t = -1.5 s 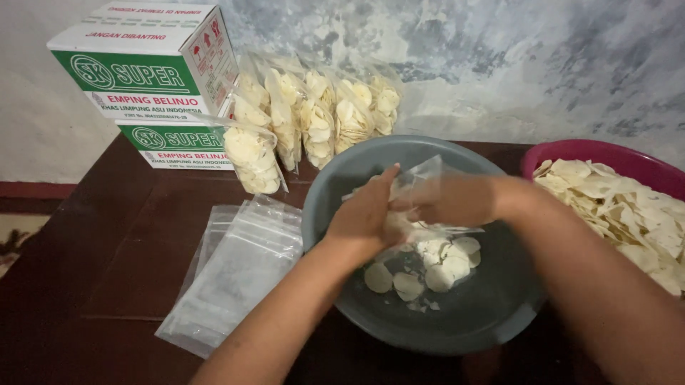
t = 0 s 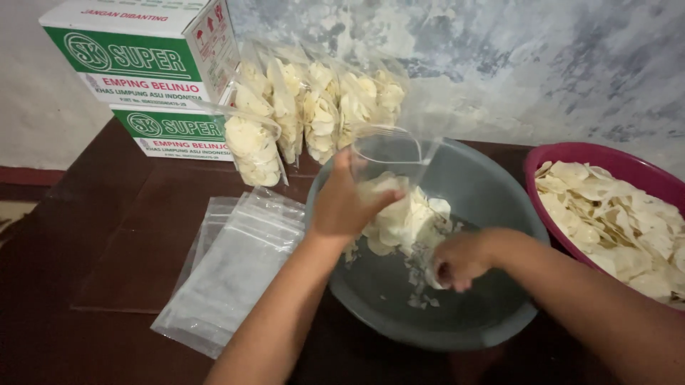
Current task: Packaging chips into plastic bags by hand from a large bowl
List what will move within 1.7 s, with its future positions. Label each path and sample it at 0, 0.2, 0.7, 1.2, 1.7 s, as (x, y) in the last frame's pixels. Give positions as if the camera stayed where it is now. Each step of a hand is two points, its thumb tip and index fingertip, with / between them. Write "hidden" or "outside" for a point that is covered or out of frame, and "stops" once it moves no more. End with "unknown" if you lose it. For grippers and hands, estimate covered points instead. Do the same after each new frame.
clear plastic bag partly filled with chips: (394, 192) (410, 199) (397, 217) (391, 211) (389, 212)
gray plastic basin: (428, 244) (428, 244) (427, 257) (429, 265) (429, 265)
handful of pale chips: (437, 273) (452, 216) hidden hidden hidden
left hand: (404, 192)/(359, 154) (412, 213)/(376, 164) (404, 247)/(396, 192) (399, 234)/(382, 177) (390, 227)/(372, 169)
right hand: (444, 286)/(436, 273) (442, 248)/(445, 245) (412, 204)/(415, 201) (385, 231)/(392, 223) (409, 199)/(415, 199)

